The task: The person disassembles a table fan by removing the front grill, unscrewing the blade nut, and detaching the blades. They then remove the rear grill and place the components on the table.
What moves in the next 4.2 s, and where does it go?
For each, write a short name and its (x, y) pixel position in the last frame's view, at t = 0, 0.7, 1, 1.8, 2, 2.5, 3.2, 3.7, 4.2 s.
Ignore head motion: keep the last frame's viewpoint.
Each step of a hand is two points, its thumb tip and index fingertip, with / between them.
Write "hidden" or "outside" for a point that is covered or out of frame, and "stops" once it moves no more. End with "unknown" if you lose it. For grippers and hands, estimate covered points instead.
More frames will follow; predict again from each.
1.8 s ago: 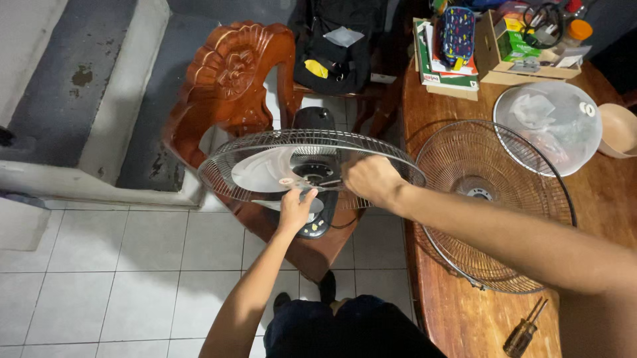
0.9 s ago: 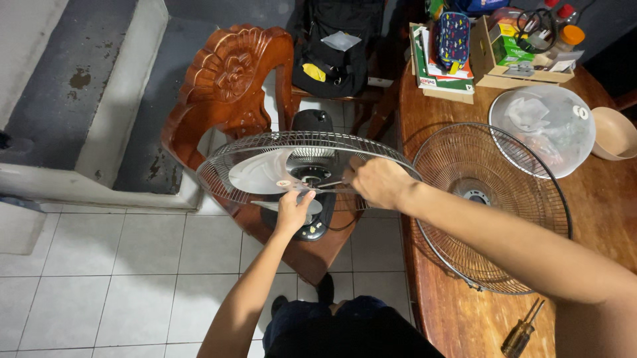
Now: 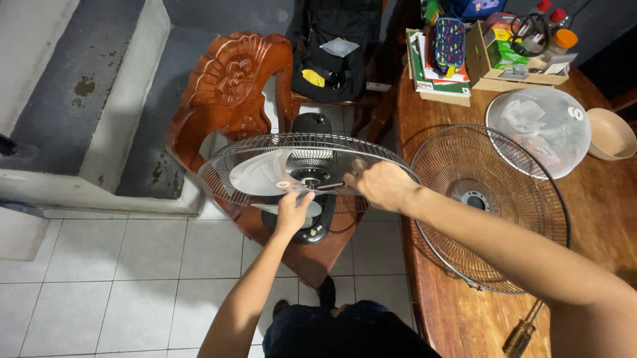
right hand: (372, 191)/(351, 171) (366, 189)/(352, 173) (365, 196)/(377, 191) (366, 190)/(374, 187) (357, 195)/(364, 182) (369, 192)/(381, 191) (359, 198)/(380, 191) (364, 183)/(347, 170) (365, 182)/(350, 169)

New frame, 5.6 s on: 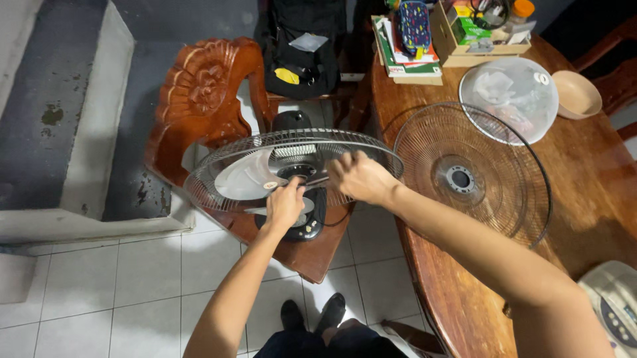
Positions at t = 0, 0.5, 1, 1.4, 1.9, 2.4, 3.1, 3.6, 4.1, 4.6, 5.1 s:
dark-handled screwdriver: (329, 178) (331, 182) (332, 183) (332, 180) (331, 182) (386, 190) (533, 254) (537, 258) (515, 298) (500, 296) (496, 286)
left hand: (304, 188)/(302, 184) (304, 187)/(303, 182) (304, 187)/(305, 182) (303, 187)/(304, 183) (298, 189)/(305, 180) (324, 199)/(323, 195) (455, 203)/(451, 199) (445, 193)/(443, 191) (460, 185)/(455, 183) (437, 205)/(436, 202) (304, 161)/(303, 151)
right hand: (345, 180)/(339, 165) (348, 185)/(338, 179) (346, 181)/(333, 164) (357, 181)/(344, 166) (340, 189)/(335, 179) (405, 204)/(392, 191) (501, 270)/(511, 268) (504, 276)/(516, 274) (485, 308)/(487, 310) (475, 301)/(486, 311) (372, 248)/(372, 244)

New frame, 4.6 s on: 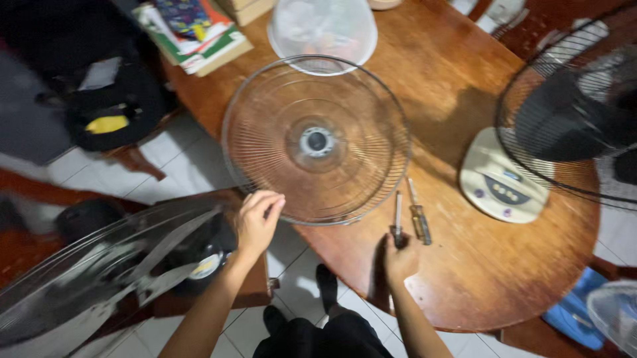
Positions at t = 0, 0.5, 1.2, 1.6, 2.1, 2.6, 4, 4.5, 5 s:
dark-handled screwdriver: (398, 226) (378, 233) stops
silver three-blade fan propeller: (137, 283) (137, 283) (146, 270) (146, 269) (143, 274) (172, 348) (319, 142) (316, 138) (307, 135)
black table fan with rear wire grill: (117, 261) (117, 261) (122, 251) (116, 252) (114, 255) (103, 255) (118, 247) stops
left hand: (281, 199)/(281, 196) (48, 305)/(17, 311) (11, 282)/(2, 261) outside outside/(3, 262) outside (272, 225)/(270, 217) (261, 228)/(259, 220) (17, 311)/outside
right hand: (389, 234)/(402, 235) (266, 265)/(265, 260) (144, 261)/(149, 258) (147, 259)/(150, 257) (144, 267)/(157, 259) (170, 334)/(180, 323) (306, 143)/(322, 133) (307, 137)/(316, 125) (206, 233)/(204, 233)

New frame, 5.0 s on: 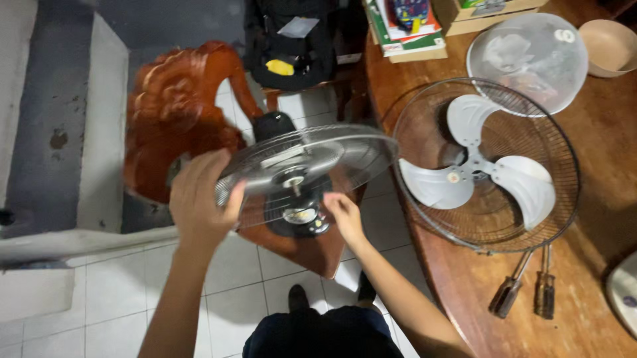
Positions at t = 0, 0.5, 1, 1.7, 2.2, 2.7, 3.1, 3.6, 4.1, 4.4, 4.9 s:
left hand: (240, 182)/(226, 161) (220, 176)/(222, 160) (219, 176)/(222, 159) (218, 177)/(221, 160) (220, 183)/(212, 163) (284, 175)/(280, 184) (287, 179)/(280, 194) (285, 180)/(283, 193) (276, 188)/(294, 184) (279, 181)/(285, 185) (287, 178)/(291, 197)
right hand: (329, 200)/(326, 199) (299, 175)/(288, 183) (293, 176)/(298, 175) (285, 180)/(305, 174) (286, 184)/(306, 174) (302, 173)/(291, 188) (293, 175)/(288, 189) (288, 179)/(292, 189) (275, 188)/(296, 189) (301, 169)/(298, 179) (302, 174)/(295, 180)

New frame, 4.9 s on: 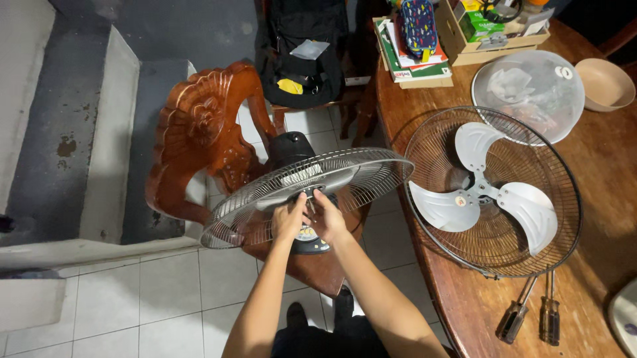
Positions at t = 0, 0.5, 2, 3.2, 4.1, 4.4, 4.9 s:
black table fan with rear wire grill: (307, 187) (308, 190) (295, 190) (292, 199) stops
left hand: (304, 194)/(307, 213) (293, 202)/(305, 200) (245, 194)/(263, 170) (246, 196)/(262, 173) stops
right hand: (318, 191)/(310, 196) (304, 196)/(320, 194) (300, 199)/(319, 193) (301, 198)/(318, 194) (306, 195)/(311, 194) (298, 201)/(317, 194) (297, 216)/(300, 199)

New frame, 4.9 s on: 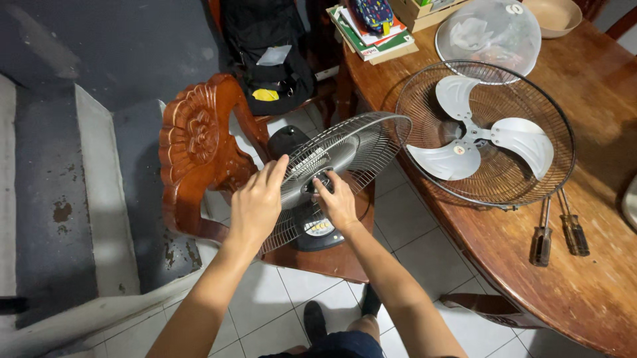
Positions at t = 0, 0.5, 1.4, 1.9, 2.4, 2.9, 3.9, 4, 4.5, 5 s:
right hand: (316, 198)/(315, 180) (325, 176)/(317, 182) (309, 194)/(316, 183) (331, 177)/(323, 191) (326, 181)/(329, 183) (320, 185)/(328, 183) (327, 181)/(325, 182) (327, 182)/(330, 183) (312, 200)/(320, 184) (330, 180)/(321, 186)

